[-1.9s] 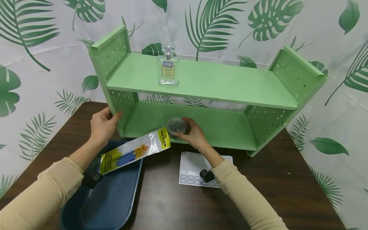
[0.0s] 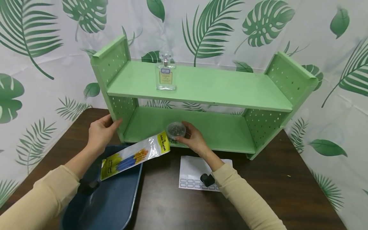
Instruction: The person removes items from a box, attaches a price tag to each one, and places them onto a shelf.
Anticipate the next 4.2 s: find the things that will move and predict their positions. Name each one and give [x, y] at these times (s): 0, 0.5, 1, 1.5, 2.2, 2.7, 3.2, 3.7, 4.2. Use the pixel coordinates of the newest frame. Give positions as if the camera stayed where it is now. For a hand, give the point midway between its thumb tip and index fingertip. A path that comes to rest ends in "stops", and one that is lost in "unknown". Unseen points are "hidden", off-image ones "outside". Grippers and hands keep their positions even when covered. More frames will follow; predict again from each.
left hand: [121, 116] [104, 132] [90, 160] [92, 167] stops
right hand: [182, 129] [182, 130] [181, 130] [182, 129] [183, 129] [184, 129] [168, 142] [157, 153] [155, 154]

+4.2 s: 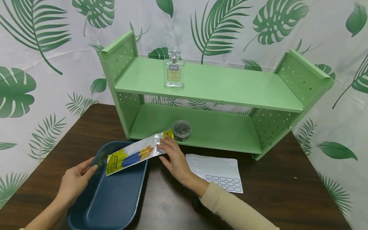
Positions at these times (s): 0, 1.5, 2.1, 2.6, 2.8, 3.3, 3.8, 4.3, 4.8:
yellow and clear pack of paintbrushes: [141, 153] [145, 164] [152, 169] [161, 179] [169, 185] [191, 204] [198, 206] [201, 208] [202, 208]
right hand: [160, 152] [166, 164] [176, 172] [191, 185] [200, 195] [218, 218] [226, 221] [227, 223] [229, 208]

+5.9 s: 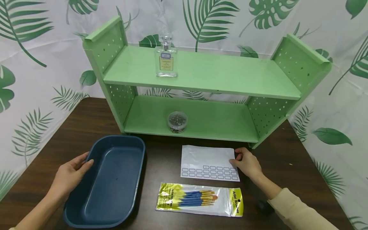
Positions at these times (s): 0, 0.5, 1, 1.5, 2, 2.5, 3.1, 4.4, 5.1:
left hand: [93, 157] [102, 136] [180, 157] [183, 155] [188, 158] [185, 156] [194, 160] [199, 164] [199, 165]

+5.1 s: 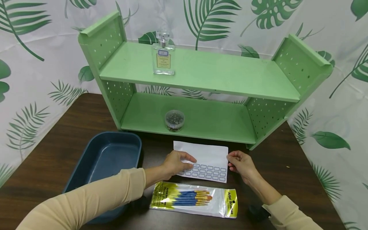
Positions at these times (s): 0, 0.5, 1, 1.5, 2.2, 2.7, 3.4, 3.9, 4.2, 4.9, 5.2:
small blue-bordered price sticker: [196, 165] [196, 166] [197, 165] [197, 165] [187, 160] [183, 157] [188, 168] [195, 176] [197, 180] [196, 188] [197, 191]
left hand: [196, 165] [195, 166] [196, 164] [196, 164] [186, 160] [182, 157] [187, 168] [193, 176] [196, 179] [195, 187] [195, 192]
right hand: [230, 156] [230, 155] [230, 155] [230, 155] [232, 155] [233, 155] [230, 157] [206, 174] [203, 178] [202, 187] [201, 192]

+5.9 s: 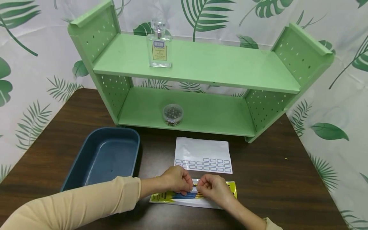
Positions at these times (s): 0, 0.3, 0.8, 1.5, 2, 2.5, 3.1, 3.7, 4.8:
left hand: [192, 190] [193, 190] [193, 190] [193, 189] [193, 189] [189, 188] [172, 144] [92, 88] [112, 88]
right hand: [200, 188] [200, 189] [200, 189] [199, 189] [200, 188] [205, 187] [209, 186] [210, 187] [211, 189]

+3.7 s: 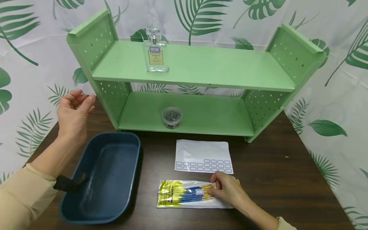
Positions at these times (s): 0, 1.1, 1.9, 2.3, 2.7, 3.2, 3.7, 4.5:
yellow and clear pack of paintbrushes: [200, 194] [199, 193] [199, 192] [207, 174] [220, 141] [218, 127] [215, 125] [216, 122]
small blue-bordered price sticker: [200, 192] [199, 191] [200, 190] [209, 173] [223, 141] [220, 127] [217, 124] [217, 121]
left hand: [91, 93] [111, 93] stops
right hand: [211, 188] [212, 190] [212, 189] [221, 173] [235, 143] [231, 127] [228, 123] [228, 118]

